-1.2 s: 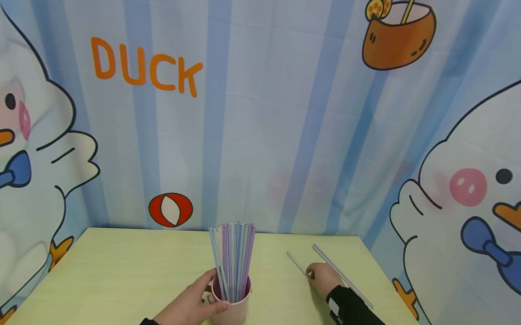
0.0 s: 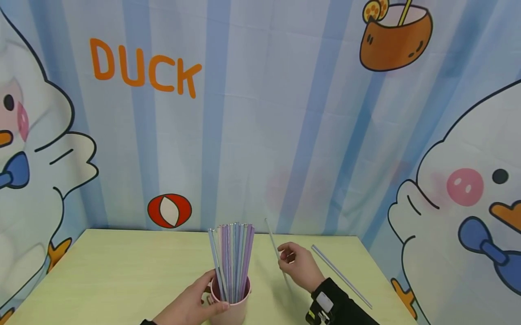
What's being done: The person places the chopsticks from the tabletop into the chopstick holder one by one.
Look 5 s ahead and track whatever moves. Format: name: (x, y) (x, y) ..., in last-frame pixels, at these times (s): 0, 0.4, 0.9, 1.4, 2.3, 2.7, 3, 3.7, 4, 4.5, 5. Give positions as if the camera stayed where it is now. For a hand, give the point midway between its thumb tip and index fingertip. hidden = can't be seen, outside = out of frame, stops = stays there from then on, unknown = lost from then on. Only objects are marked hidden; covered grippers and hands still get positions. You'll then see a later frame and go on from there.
pale green chopstick: (278, 256) (276, 242) (268, 232) (258, 241) (250, 258) stops
right hand: (277, 249) (275, 235) (269, 220) (260, 228) (252, 248) (249, 258) (249, 260) (296, 253) (315, 259) (324, 263) (324, 264)

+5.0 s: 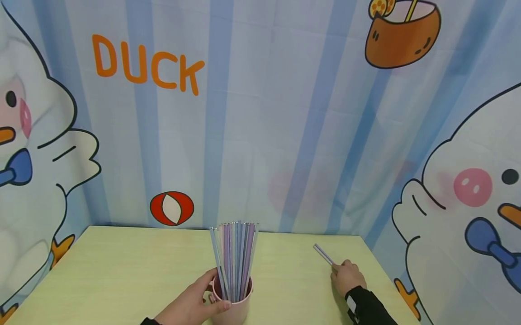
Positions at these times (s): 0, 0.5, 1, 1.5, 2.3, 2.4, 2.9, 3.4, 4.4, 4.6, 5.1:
light blue chopstick: (341, 276) (332, 280) (318, 283) (301, 283) (278, 246) (277, 242) (268, 231) (260, 239) (250, 262) (250, 264) hidden
right hand: (327, 263) (320, 268) (307, 271) (293, 271) (276, 236) (274, 231) (269, 217) (262, 224) (252, 253) (252, 255) (264, 257)

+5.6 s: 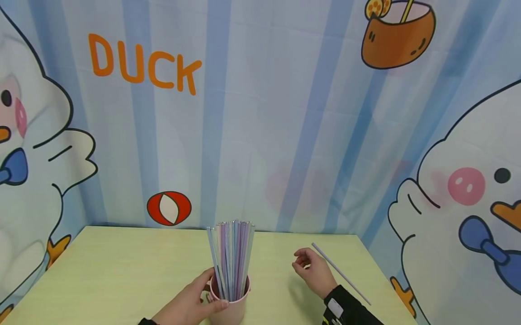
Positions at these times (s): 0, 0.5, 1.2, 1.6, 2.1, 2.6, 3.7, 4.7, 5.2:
purple chopstick: (341, 274) (341, 274) (340, 272) (336, 275) (323, 279) (300, 286) (285, 277) (270, 236) (259, 233)
right hand: (291, 253) (316, 254) (326, 261) (323, 263) (313, 268) (293, 275) (277, 257) (272, 221) (263, 219)

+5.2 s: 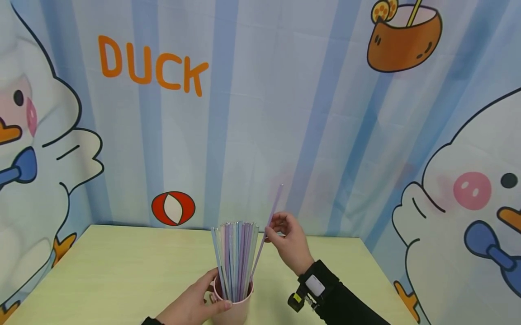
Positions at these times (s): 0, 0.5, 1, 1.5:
purple chopstick: (265, 234) (258, 245) (254, 254) (251, 263)
right hand: (268, 220) (261, 231) (256, 243) (252, 256)

